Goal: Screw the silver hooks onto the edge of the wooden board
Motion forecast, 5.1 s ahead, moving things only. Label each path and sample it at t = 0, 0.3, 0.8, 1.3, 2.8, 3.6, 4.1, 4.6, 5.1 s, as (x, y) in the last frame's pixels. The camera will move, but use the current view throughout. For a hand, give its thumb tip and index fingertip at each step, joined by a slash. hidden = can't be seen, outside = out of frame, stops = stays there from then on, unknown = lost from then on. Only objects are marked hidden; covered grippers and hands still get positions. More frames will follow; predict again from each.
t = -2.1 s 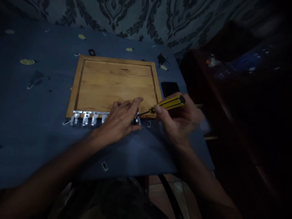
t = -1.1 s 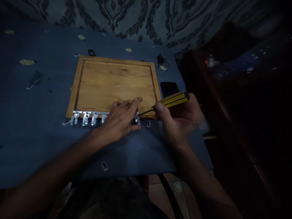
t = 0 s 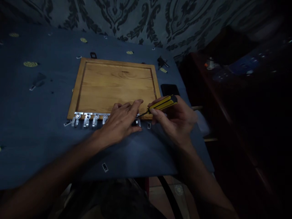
yellow and black screwdriver: (159, 106) (159, 108) (160, 112) (166, 108) (164, 105) (160, 105) (176, 105) (163, 107) (161, 107)
right hand: (147, 109)/(155, 108) (145, 110)/(155, 105) (151, 110)/(155, 111) (156, 106)/(159, 106) (155, 105)/(159, 106) (150, 107)/(158, 108) (165, 103)/(171, 110) (154, 106)/(162, 111) (149, 107)/(159, 110)

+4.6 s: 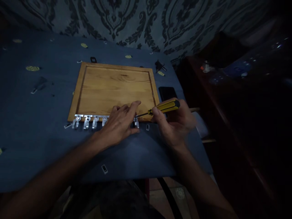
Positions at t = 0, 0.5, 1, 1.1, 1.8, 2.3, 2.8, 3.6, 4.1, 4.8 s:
yellow and black screwdriver: (160, 109) (157, 109) (156, 107) (156, 107) (167, 107) (162, 108) (158, 109) (158, 111) (155, 112) (162, 108)
right hand: (152, 108)/(159, 113) (147, 109)/(156, 112) (147, 110)/(149, 109) (145, 110)/(149, 110) (160, 105)/(161, 105) (154, 107)/(156, 107) (149, 109)/(154, 111) (147, 114)/(146, 112) (141, 113)/(147, 118) (152, 107)/(153, 109)

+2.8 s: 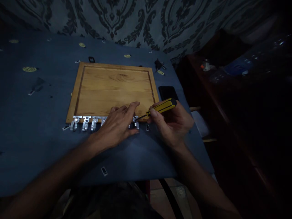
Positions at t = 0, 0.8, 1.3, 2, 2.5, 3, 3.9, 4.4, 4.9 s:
yellow and black screwdriver: (158, 109) (158, 112) (155, 113) (162, 109) (159, 110) (156, 111) (157, 111) (155, 111) (195, 102)
right hand: (149, 110)/(154, 112) (146, 115)/(145, 113) (140, 114)/(147, 119) (152, 108)/(152, 110) (147, 110)/(149, 114) (144, 111)/(150, 114) (142, 112)/(148, 115) (141, 117)/(146, 117) (174, 101)/(173, 106)

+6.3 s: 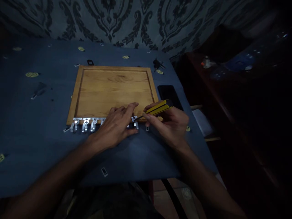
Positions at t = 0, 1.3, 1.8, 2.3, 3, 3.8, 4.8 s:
yellow and black screwdriver: (155, 110) (163, 105) (154, 97) (143, 98) stops
right hand: (142, 113)/(146, 113) (152, 105)/(153, 103) (159, 93)/(153, 94) (150, 93)/(146, 103) (149, 121)/(143, 118) (156, 141)/(154, 130) unknown

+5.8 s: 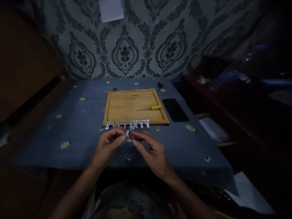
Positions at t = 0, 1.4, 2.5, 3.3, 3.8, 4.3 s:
silver hook: (130, 129) (171, 128) (157, 117) stops
left hand: (128, 135)/(125, 139) (161, 138)/(169, 136) (154, 129)/(155, 113) stops
right hand: (134, 140)/(129, 134) (165, 134)/(161, 137) (157, 119)/(157, 129) (153, 122)/(155, 128) (159, 124)/(157, 124) (160, 126)/(154, 120)

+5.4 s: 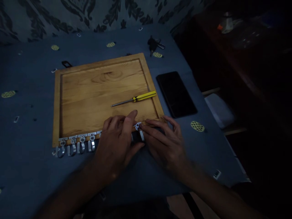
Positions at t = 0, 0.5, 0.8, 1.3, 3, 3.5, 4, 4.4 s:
silver hook: (139, 130) (139, 130) (140, 130) (140, 130) hidden hidden (135, 142) (137, 133)
small dark screw: (35, 119) (35, 119) (35, 119) (35, 119) (35, 119) (60, 122) (101, 126) (162, 131)
right hand: (143, 137)/(137, 134) (145, 138)/(137, 133) (147, 137)/(137, 129) (148, 136)/(139, 131) (42, 122)/(45, 121) (41, 125)/(41, 116) (26, 110)/(33, 111) (159, 136)/(163, 125)

